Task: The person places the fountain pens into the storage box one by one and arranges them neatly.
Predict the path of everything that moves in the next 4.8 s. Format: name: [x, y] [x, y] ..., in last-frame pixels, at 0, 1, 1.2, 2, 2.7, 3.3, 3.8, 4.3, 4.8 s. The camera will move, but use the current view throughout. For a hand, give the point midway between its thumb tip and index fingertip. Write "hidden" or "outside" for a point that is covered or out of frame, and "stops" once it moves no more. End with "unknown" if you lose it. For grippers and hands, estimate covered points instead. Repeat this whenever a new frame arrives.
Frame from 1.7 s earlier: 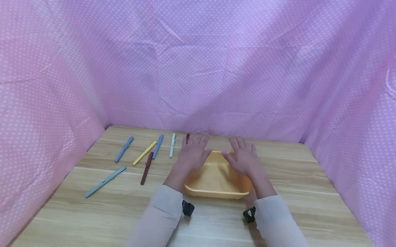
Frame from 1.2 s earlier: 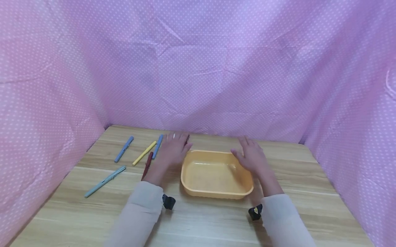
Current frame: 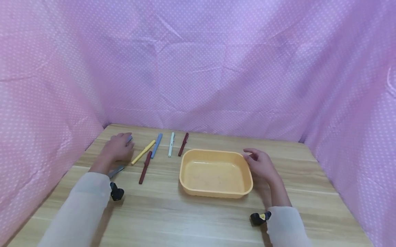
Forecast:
blue fountain pen: [124, 146] [125, 143] [125, 142] [122, 131] [128, 122] [143, 121] [157, 122] [168, 125] [182, 135]
left hand: [129, 138] [123, 141] [123, 142] [122, 129] [127, 119] [143, 117] [157, 119] [169, 124] [182, 133]

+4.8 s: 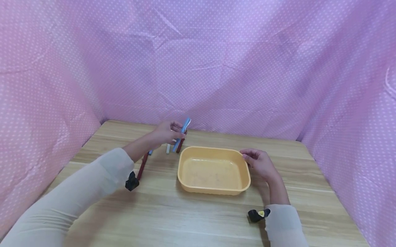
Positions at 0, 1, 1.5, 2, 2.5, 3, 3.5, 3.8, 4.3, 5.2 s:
blue fountain pen: [182, 135] [206, 153] [218, 163] [225, 170] [228, 174] stops
left hand: [181, 133] [207, 151] [221, 162] [226, 170] [230, 173] [230, 174] [231, 174] [232, 174] [231, 172] [214, 147]

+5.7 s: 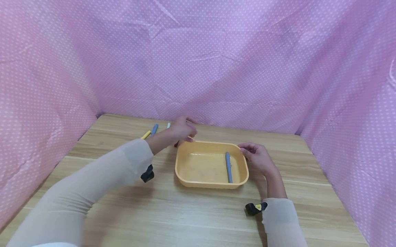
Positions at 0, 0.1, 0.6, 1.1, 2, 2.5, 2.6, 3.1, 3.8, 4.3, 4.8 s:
yellow fountain pen: [144, 137] [144, 137] [144, 137] [144, 137] [144, 137] [141, 149] [142, 150] [149, 140] [159, 131] [169, 130] [182, 134]
left hand: [195, 128] [191, 126] [169, 121] [151, 127] [137, 141] [136, 145] [136, 145] [142, 136] [155, 130] [165, 129] [177, 132]

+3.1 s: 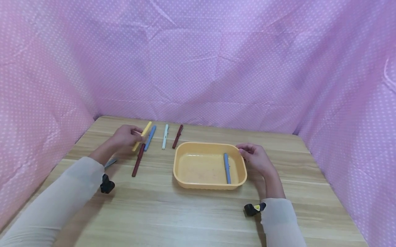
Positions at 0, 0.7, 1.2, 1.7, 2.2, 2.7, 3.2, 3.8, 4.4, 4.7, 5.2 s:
yellow fountain pen: [142, 136] [154, 129] [163, 128] [175, 132] [187, 137] [197, 143] [202, 150] [209, 159] [214, 165] [217, 165] [220, 166]
left hand: [140, 136] [153, 130] [163, 129] [175, 132] [186, 136] [196, 143] [203, 151] [210, 160] [216, 168] [218, 170] [219, 170]

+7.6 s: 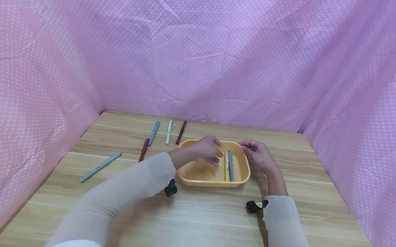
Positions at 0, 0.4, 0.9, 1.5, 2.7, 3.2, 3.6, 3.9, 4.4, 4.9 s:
dark red fountain pen: [143, 153] [143, 153] [143, 153] [143, 153] [143, 153] [142, 157] [142, 157] [141, 156] [136, 152] [138, 143]
left hand: [221, 152] [207, 137] [183, 129] [155, 133] [144, 143] [144, 145] [144, 149] [143, 149] [137, 143] [138, 134]

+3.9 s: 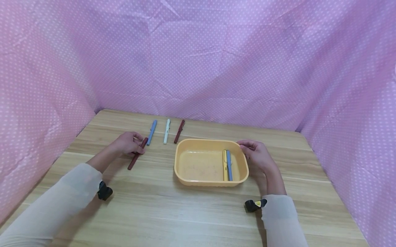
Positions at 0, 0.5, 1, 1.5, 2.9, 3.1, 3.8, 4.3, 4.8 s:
dark red fountain pen: [138, 154] [136, 154] [136, 146] [143, 134] [177, 132] [184, 133] [202, 141] [209, 148] [211, 157]
left hand: [140, 147] [134, 141] [135, 131] [142, 122] [176, 123] [182, 125] [201, 132] [209, 137] [214, 146]

